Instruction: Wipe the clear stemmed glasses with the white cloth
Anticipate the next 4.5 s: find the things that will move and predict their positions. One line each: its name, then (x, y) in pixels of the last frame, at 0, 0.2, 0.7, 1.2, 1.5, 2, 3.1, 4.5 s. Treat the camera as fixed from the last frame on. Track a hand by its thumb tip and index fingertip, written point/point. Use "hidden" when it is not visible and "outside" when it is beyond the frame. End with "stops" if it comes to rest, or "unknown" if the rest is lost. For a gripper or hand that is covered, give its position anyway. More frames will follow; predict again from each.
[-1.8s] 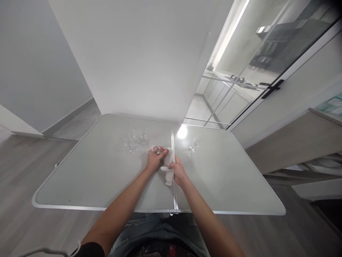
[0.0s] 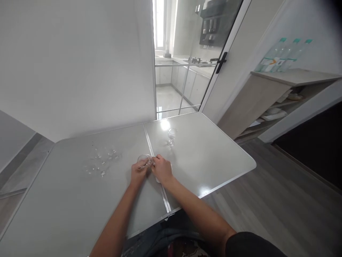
white cloth: (158, 178) (163, 177) (187, 153) (184, 152) (184, 153) (153, 166) (164, 167) (167, 161)
clear stemmed glass: (144, 163) (160, 160) (187, 135) (181, 135) (177, 138) stops
clear stemmed glass: (113, 154) (113, 154) (113, 154) (113, 154) (113, 154) (113, 154) (149, 159) (164, 161)
left hand: (151, 165)/(151, 161) (153, 165)/(152, 159) (151, 162)/(153, 166) (150, 162)/(153, 165) (151, 162)/(154, 165) (134, 158)/(140, 162) (139, 163)/(145, 157) (154, 167)/(153, 158)
right hand: (153, 164)/(152, 163) (160, 161)/(158, 160) (182, 142)/(182, 142) (179, 141)/(179, 141) (180, 144)/(180, 142) (145, 155)/(146, 150) (156, 157)/(158, 157) (172, 157)/(174, 163)

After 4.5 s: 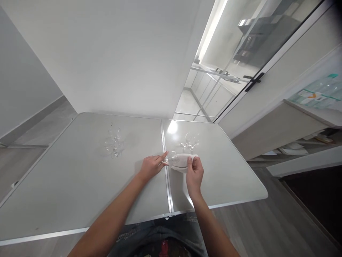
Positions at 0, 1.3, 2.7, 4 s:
white cloth: (183, 161) (175, 162) (171, 156) (171, 155)
clear stemmed glass: (176, 161) (172, 161) (166, 155) (166, 154)
left hand: (167, 163)/(167, 154) (167, 165)/(167, 160) (163, 156)/(161, 152) (162, 156)/(161, 152)
right hand: (191, 159)/(189, 165) (181, 169)/(181, 150) (175, 158)/(171, 143) (176, 161)/(174, 143)

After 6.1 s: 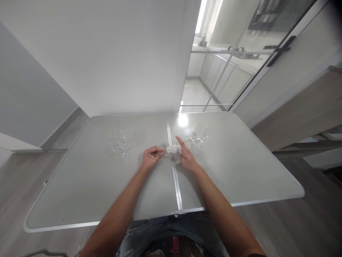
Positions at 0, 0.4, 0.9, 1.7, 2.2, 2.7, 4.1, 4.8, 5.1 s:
white cloth: (175, 153) (177, 150) (175, 156) (182, 153) (185, 147) (179, 151) (176, 154) (177, 137) (177, 145)
left hand: (165, 153)/(164, 152) (165, 152)/(164, 152) (161, 149)/(160, 149) (167, 153)/(163, 155) (164, 151)/(162, 154) (164, 154)/(160, 158) (170, 157)/(165, 158) (168, 153)/(163, 160) (171, 160)/(165, 163)
right hand: (180, 157)/(178, 138) (182, 155)/(183, 135) (181, 160)/(173, 143) (186, 155)/(183, 139) (190, 152)/(190, 138) (193, 147)/(180, 137) (190, 139)/(177, 142) (170, 152)/(168, 141) (173, 149)/(171, 149)

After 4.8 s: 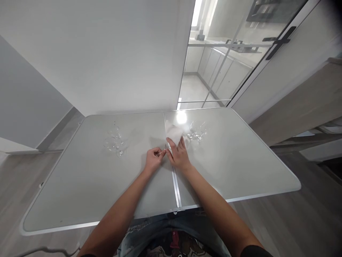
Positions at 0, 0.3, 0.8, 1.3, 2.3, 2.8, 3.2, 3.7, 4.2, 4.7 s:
white cloth: (174, 135) (175, 143) (174, 148) (166, 149) (168, 157) (167, 161) (165, 156) stops
clear stemmed glass: (169, 148) (168, 151) (172, 148) (164, 149) (163, 146) (160, 145) stops
left hand: (166, 151)/(161, 158) (169, 158)/(163, 161) (169, 153)/(164, 159) (166, 149)/(167, 151) (159, 146)/(163, 142) (157, 149)/(161, 141) (158, 148)/(159, 140) stops
right hand: (168, 151)/(166, 140) (171, 148)/(168, 147) (187, 140)/(175, 136) (173, 158)/(166, 139) (168, 153)/(170, 148) (167, 155)/(167, 154) (166, 155)/(170, 154) stops

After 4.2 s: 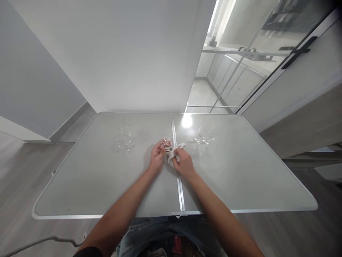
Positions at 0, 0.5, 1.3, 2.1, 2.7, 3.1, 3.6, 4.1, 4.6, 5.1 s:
clear stemmed glass: (167, 145) (166, 146) (166, 146) (159, 147) (158, 152) (156, 150) (155, 148) (154, 149) (157, 151) (153, 148)
left hand: (164, 147)/(166, 140) (164, 147)/(166, 140) (166, 149)/(165, 140) (168, 149)/(158, 142) (169, 150)/(167, 148) (166, 147)/(164, 146) (166, 148)/(163, 147) (166, 148)/(163, 147) (168, 150)/(166, 149) (165, 147)/(163, 147)
right hand: (173, 158)/(177, 157) (173, 158)/(176, 157) (176, 156)/(177, 156) (178, 150)/(180, 149) (174, 153)/(179, 152) (172, 156)/(177, 155) stops

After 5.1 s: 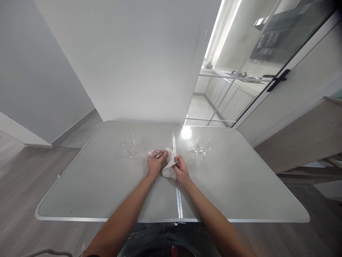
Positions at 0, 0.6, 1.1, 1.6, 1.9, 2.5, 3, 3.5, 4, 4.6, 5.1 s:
white cloth: (169, 164) (171, 162) (177, 164) (174, 175) (178, 174) (221, 166) (217, 161) (218, 164) (224, 169) (186, 169) (172, 160)
clear stemmed glass: (156, 154) (162, 150) (163, 149) (177, 154) (184, 157) (225, 153) (221, 147) (216, 150) stops
clear stemmed glass: (128, 149) (128, 149) (128, 149) (128, 149) (128, 149) (128, 149) (128, 149) (128, 149) (128, 154) (133, 150) (159, 157)
left hand: (167, 154)/(165, 154) (171, 158)/(168, 159) (169, 156)/(167, 159) (172, 162)/(174, 163) (174, 163)/(176, 159) (175, 166)/(176, 167) (175, 166)/(176, 167) (172, 166)/(174, 166) (133, 154)/(124, 154) (139, 152)/(129, 149) (161, 162)/(156, 155)
right hand: (172, 163)/(176, 163) (172, 167)/(170, 162) (182, 157)/(180, 158) (173, 162)/(173, 157) (179, 163)/(179, 159) (221, 156)/(222, 156) (216, 151)/(218, 150) (218, 155)/(222, 154) (223, 169)/(224, 170) (192, 172)/(187, 163) (175, 159)/(180, 158)

